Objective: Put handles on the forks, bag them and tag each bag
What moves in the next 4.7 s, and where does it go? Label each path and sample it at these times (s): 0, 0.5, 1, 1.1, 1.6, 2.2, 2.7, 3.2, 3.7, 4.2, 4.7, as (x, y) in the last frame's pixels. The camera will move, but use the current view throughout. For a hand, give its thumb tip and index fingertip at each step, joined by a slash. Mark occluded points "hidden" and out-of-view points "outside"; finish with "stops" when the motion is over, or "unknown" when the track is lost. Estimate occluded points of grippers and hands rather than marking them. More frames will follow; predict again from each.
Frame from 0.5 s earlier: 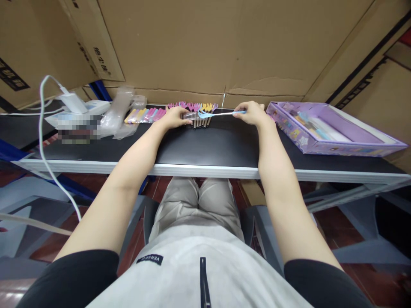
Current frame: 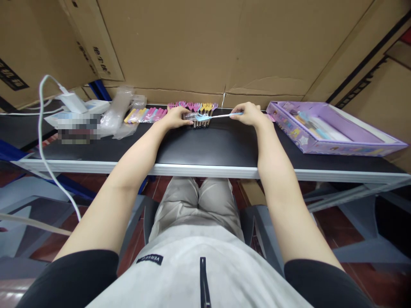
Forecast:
blue fork with blue handle: (220, 116) (218, 117) (215, 118) (215, 118) (212, 119) (208, 119) (205, 119) (205, 118) stops
left hand: (191, 124)/(191, 116) (193, 124)/(194, 117) (194, 125)/(195, 116) (194, 126)/(196, 116) (195, 127)/(196, 116) (196, 126)/(197, 118) (198, 126)/(199, 119) (194, 127)/(194, 110) (187, 121)/(183, 113) (188, 121)/(186, 115) (188, 119)/(186, 116)
right hand: (228, 116)/(230, 115) (225, 116)/(228, 117) (223, 118)/(226, 118) (222, 118)/(225, 118) (221, 119)/(223, 120) (218, 120)/(218, 120) (215, 120)/(215, 121) (214, 118)/(215, 119) (217, 117)/(215, 116) (215, 118)/(214, 117) (210, 119)/(213, 118)

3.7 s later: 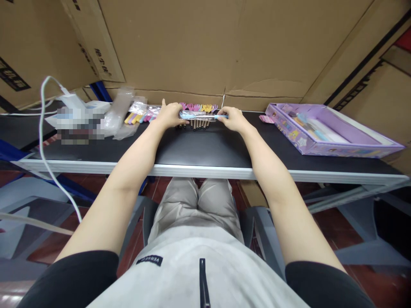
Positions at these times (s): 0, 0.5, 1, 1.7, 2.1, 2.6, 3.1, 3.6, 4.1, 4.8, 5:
blue fork with blue handle: (203, 117) (203, 118) (202, 118) (203, 114) (203, 114) (200, 114) (197, 115) (195, 115) (192, 116) stops
right hand: (217, 118)/(215, 118) (214, 119)/(213, 118) (210, 120)/(213, 120) (224, 114)/(225, 114) (223, 113)/(224, 113) (221, 114)/(221, 113) (219, 116)/(218, 115) (216, 117)/(218, 116) (214, 118)/(216, 117) stops

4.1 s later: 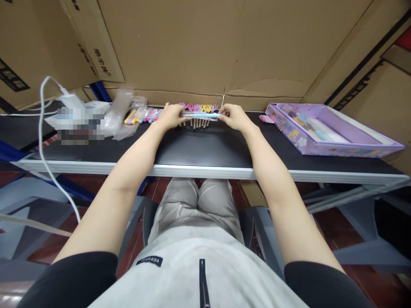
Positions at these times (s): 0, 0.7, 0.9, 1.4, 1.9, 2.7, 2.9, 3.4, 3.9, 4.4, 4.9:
blue fork with blue handle: (192, 115) (190, 116) (190, 116) (189, 116) (187, 116) (187, 116) (187, 117) (188, 117) (197, 121) (201, 121) (204, 118)
clear plastic bag: (184, 115) (184, 116) (184, 116) (184, 116) (184, 116) (185, 117) (185, 117) (186, 116) (195, 120) (200, 119) (203, 116)
left hand: (186, 119)/(183, 118) (187, 120)/(184, 118) (188, 120)/(184, 118) (186, 120)/(184, 118) (187, 120)/(184, 118) (188, 121)/(184, 120) (186, 121)/(185, 120) (185, 118)/(190, 119) (196, 122)/(202, 123) (196, 123)/(201, 105) (197, 112)/(198, 114)
right hand: (214, 118)/(216, 117) (213, 119)/(215, 118) (213, 119)/(214, 118) (211, 120)/(210, 117) (212, 120)/(211, 119) (212, 122)/(212, 122) (210, 123)/(212, 123) (204, 128)/(209, 128) (197, 127)/(206, 132) (203, 125)/(208, 128) (204, 120)/(207, 124)

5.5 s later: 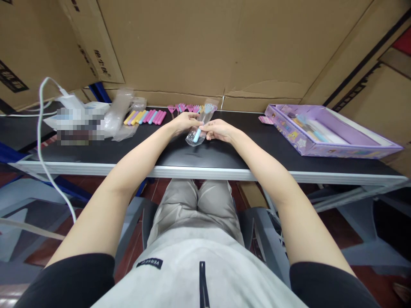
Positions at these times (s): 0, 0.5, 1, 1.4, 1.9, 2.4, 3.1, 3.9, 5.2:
blue fork with blue handle: (202, 125) (201, 123) (195, 124) (192, 125) (191, 127) (190, 126) (188, 126) (183, 124) (182, 124)
clear plastic bag: (202, 124) (202, 122) (196, 123) (195, 123) (194, 125) (194, 124) (193, 123) (190, 122) (189, 123)
left hand: (205, 127)/(202, 116) (200, 129)/(202, 117) (191, 129)/(196, 121) (188, 129)/(191, 123) (186, 131)/(192, 124) (186, 130)/(190, 123) (182, 127)/(186, 120) (178, 125)/(181, 115) (180, 122)/(182, 111)
right hand: (197, 128)/(201, 131) (203, 123)/(203, 126) (218, 118)/(217, 118) (225, 116)/(225, 114) (228, 114)/(229, 114) (232, 114)/(231, 114) (230, 118)/(230, 116) (227, 121)/(228, 117) (225, 122)/(226, 119)

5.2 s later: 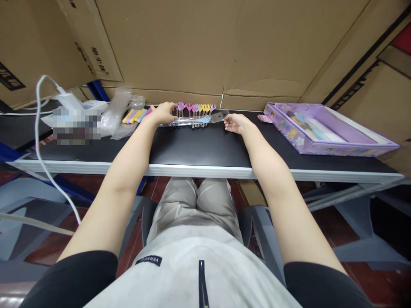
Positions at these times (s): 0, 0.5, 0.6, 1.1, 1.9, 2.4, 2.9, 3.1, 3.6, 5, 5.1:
left hand: (178, 121)/(181, 109) (219, 129)/(221, 112) (220, 128)/(220, 113) (217, 125)/(216, 116) (217, 126)/(216, 116) (219, 126)/(217, 116) (219, 124)/(217, 117) stops
right hand: (224, 121)/(225, 117) (224, 120)/(224, 118) (224, 120)/(224, 118) (222, 121)/(222, 119) (218, 120)/(221, 119) (217, 121)/(223, 119) (218, 123)/(224, 119) (218, 123)/(224, 119) (209, 119)/(224, 120) (262, 120)/(269, 118) (262, 119)/(268, 119)

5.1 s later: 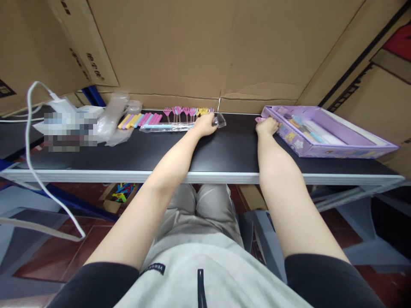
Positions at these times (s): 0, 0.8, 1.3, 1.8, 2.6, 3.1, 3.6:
pink paper tag: (261, 121) (260, 120) (259, 120) (260, 119) (264, 101) (230, 103) (222, 116)
right hand: (260, 122)/(266, 121) (259, 121)/(265, 121) (259, 123)/(265, 121) (261, 123)/(265, 121) (269, 105)/(263, 105) (230, 103)/(231, 97) (225, 115)/(226, 110)

